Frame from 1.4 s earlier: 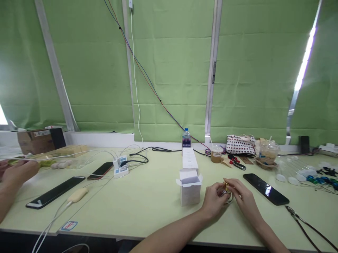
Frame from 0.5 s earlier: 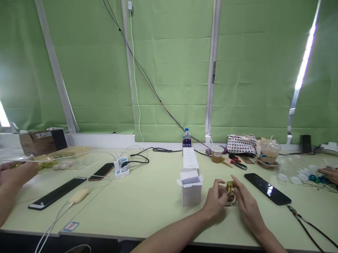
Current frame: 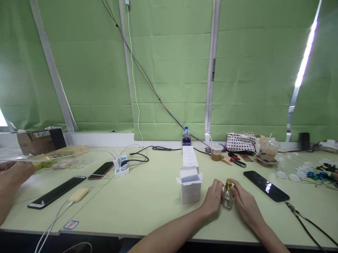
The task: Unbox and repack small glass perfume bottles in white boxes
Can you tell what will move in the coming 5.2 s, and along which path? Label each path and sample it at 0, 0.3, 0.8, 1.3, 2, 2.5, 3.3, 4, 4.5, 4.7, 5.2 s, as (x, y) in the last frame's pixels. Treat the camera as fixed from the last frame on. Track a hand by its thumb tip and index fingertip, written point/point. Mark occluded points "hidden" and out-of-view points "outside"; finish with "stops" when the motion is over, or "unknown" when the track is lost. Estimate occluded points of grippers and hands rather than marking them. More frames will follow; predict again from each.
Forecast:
round glass perfume bottle: (228, 198) (229, 195) (228, 192) (229, 194) (228, 191) (228, 192) (227, 193) (210, 172) (196, 180) (193, 183) (193, 188)
white perfume box with red picture: (191, 190) (191, 190) (191, 190) (191, 190) (191, 190) (191, 190) (191, 190) (194, 193) (195, 195) stops
gold perfume cap: (229, 185) (231, 183) (234, 182) (232, 183) (230, 182) (230, 183) (229, 184) (216, 170) (207, 173) (201, 177) (201, 184)
left hand: (220, 182)/(224, 189) (222, 183)/(222, 184) (226, 198)/(225, 186) (238, 203)/(230, 184) (228, 194)/(226, 180) (228, 199)/(226, 178) (182, 187)/(176, 176) (185, 196)/(188, 183) (185, 197)/(189, 187) stops
right hand: (232, 187)/(228, 182) (229, 187)/(231, 179) (230, 186)/(232, 177) (240, 182)/(236, 175) (230, 187)/(230, 173) (232, 187)/(229, 173) (231, 188)/(226, 177) (219, 174)/(211, 167) (206, 179)/(200, 171) (204, 182)/(195, 175) (202, 190)/(194, 184)

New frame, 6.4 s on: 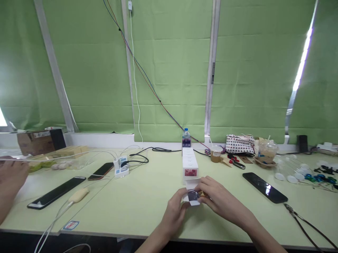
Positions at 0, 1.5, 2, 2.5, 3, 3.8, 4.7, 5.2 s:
gold perfume cap: (201, 194) (197, 191) (195, 190) (194, 189) (192, 188) hidden hidden hidden
left hand: (185, 203)/(191, 192) (184, 201)/(188, 190) (182, 202)/(187, 190) (182, 200)/(180, 185) (183, 196)/(179, 186) (182, 197)/(181, 187) (182, 194)/(180, 184) (182, 194)/(186, 185)
right hand: (202, 197)/(198, 198) (202, 192)/(197, 197) (199, 190)/(195, 196) (197, 188)/(196, 193) (199, 181)/(194, 187) (199, 182)/(200, 183) (198, 180)/(197, 167) (198, 181)/(192, 175)

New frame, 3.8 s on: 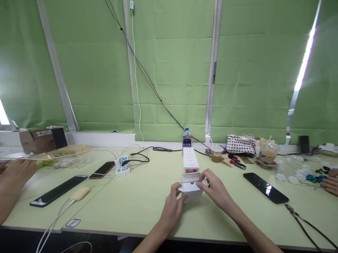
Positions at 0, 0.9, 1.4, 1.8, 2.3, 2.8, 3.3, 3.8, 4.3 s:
right hand: (200, 181)/(201, 182) (199, 180)/(198, 167) (199, 180)/(193, 175) (198, 182)/(191, 180) (195, 181)/(190, 183) (196, 181)/(189, 182) (196, 183)/(189, 183) (197, 186)/(189, 184) (198, 187)/(192, 183)

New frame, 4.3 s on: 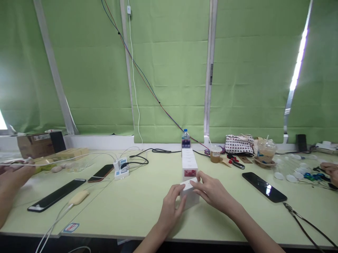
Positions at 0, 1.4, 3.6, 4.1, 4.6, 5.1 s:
white perfume box with red picture: (190, 194) (191, 184) (177, 186) (169, 181) (168, 180) (172, 179)
row of white perfume boxes: (189, 164) (189, 164) (169, 160) (168, 159) (168, 159) (170, 161)
left hand: (184, 197)/(187, 187) (183, 191)/(183, 179) (161, 158)/(171, 160) (161, 162)/(169, 160) (158, 164)/(160, 159) (172, 179)/(175, 178)
right hand: (196, 187)/(191, 184) (201, 186)/(188, 172) (185, 160)/(182, 159) unknown

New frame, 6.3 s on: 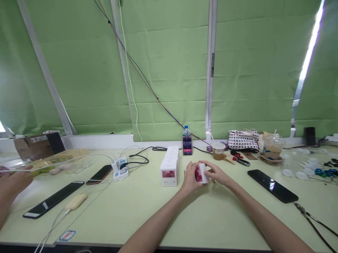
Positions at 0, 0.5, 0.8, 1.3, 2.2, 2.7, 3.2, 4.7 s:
round glass perfume bottle: hidden hidden hidden hidden hidden hidden (218, 177) (227, 178)
white perfume box with red picture: (201, 174) (199, 170) (197, 169) (199, 171) (197, 170) (199, 169) (200, 173) (194, 170)
left hand: (208, 184)/(202, 165) (201, 175)/(198, 165) (197, 172)/(194, 160) (206, 180)/(196, 163) (196, 179)/(195, 162) (194, 177)/(197, 160) (198, 183)/(199, 164) (195, 164)/(198, 167)
right hand: (204, 172)/(199, 164) (204, 167)/(206, 167) (203, 172)/(201, 163) (205, 165)/(205, 170) (207, 165)/(203, 155) (203, 169)/(205, 170) (230, 166)/(232, 169) (205, 176)/(210, 180)

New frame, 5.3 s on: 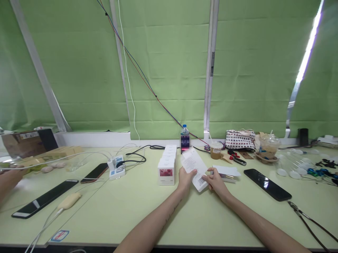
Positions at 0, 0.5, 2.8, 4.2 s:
round glass perfume bottle: (224, 177) hidden hidden (191, 166)
white perfume box with red picture: (195, 169) (201, 163) (139, 188) (139, 188)
gold perfume cap: (231, 177) (231, 177) hidden (206, 166)
left hand: (198, 169)/(194, 164) (194, 167)/(193, 158) (210, 176)/(207, 171) (192, 161)/(192, 162)

